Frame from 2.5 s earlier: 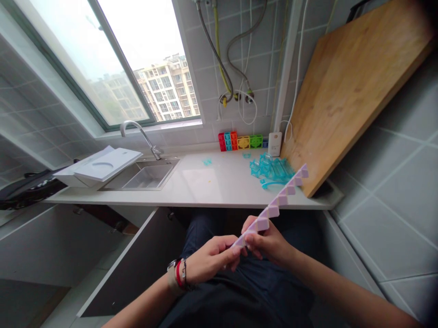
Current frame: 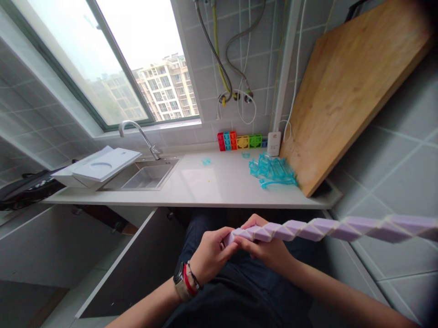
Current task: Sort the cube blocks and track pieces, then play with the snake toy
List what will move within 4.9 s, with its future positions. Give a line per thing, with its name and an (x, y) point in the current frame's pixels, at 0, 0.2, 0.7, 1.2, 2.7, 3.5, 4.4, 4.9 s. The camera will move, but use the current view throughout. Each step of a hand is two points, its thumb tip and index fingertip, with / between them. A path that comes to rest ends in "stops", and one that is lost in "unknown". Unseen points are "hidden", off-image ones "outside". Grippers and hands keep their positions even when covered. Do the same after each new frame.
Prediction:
purple snake twist toy: (305, 231) (309, 235) (312, 224) (289, 194) (229, 212) (208, 172) (187, 160) (183, 168)
left hand: (239, 245)/(242, 243) (240, 247)/(245, 244) (250, 254)/(235, 255) (248, 259)/(243, 245) (196, 223)/(198, 213) (196, 186)/(193, 187) (188, 159)/(185, 159) (205, 160)/(203, 156)
right hand: (237, 240)/(245, 236) (237, 239)/(246, 239) (240, 234)/(253, 241) (240, 227)/(251, 236) (273, 186)/(270, 191) (254, 205)/(253, 200) unknown

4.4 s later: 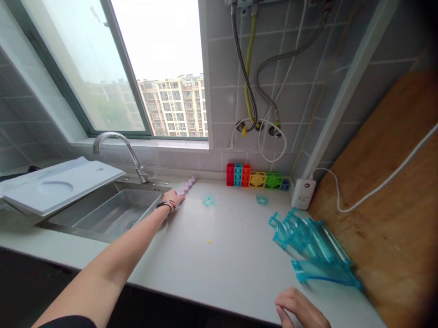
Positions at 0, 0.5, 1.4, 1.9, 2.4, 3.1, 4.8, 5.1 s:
purple snake twist toy: (183, 193) (176, 205) stops
left hand: (184, 193)/(181, 190) (208, 200)/(206, 192) (206, 203)/(208, 202) (203, 200)/(201, 196) (206, 198)/(210, 193) (218, 213)/(220, 215) stops

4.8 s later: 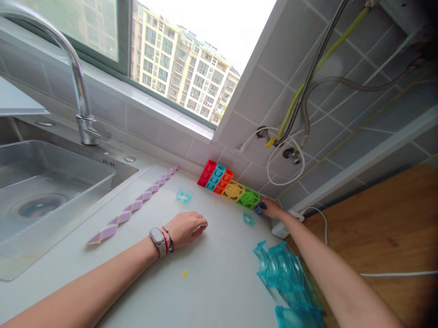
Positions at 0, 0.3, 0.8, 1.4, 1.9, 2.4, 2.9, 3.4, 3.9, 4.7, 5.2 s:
blue cube block: hidden (267, 203) (236, 238) (205, 230) (201, 227) stops
row of multicolored cube blocks: (225, 184) (225, 184) (225, 184) (225, 184) (225, 184) (222, 175) (221, 175) (220, 183) (224, 186) (222, 190) (222, 189)
green cube block piece: (253, 200) (253, 200) (253, 200) (253, 200) (253, 200) (253, 200) (253, 200) (280, 211) (273, 246) (277, 249) (268, 246)
left hand: (202, 228)/(205, 230) (203, 227)/(205, 230) (211, 237)/(211, 225) (204, 240)/(213, 225) (216, 189)/(221, 176) (248, 196)/(252, 189) (244, 195)/(244, 190) (245, 194)/(247, 188) (231, 212)/(243, 213) (232, 224)/(238, 219) (231, 227)/(237, 219)

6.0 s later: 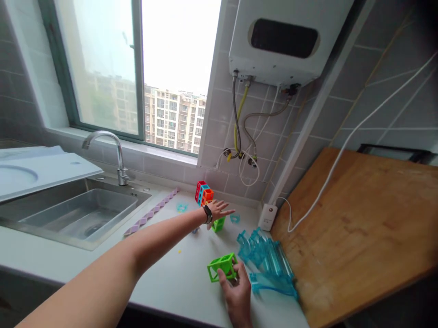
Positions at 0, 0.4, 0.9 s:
left hand: (211, 232)/(233, 213) (226, 302)/(226, 255) (215, 284)/(220, 262)

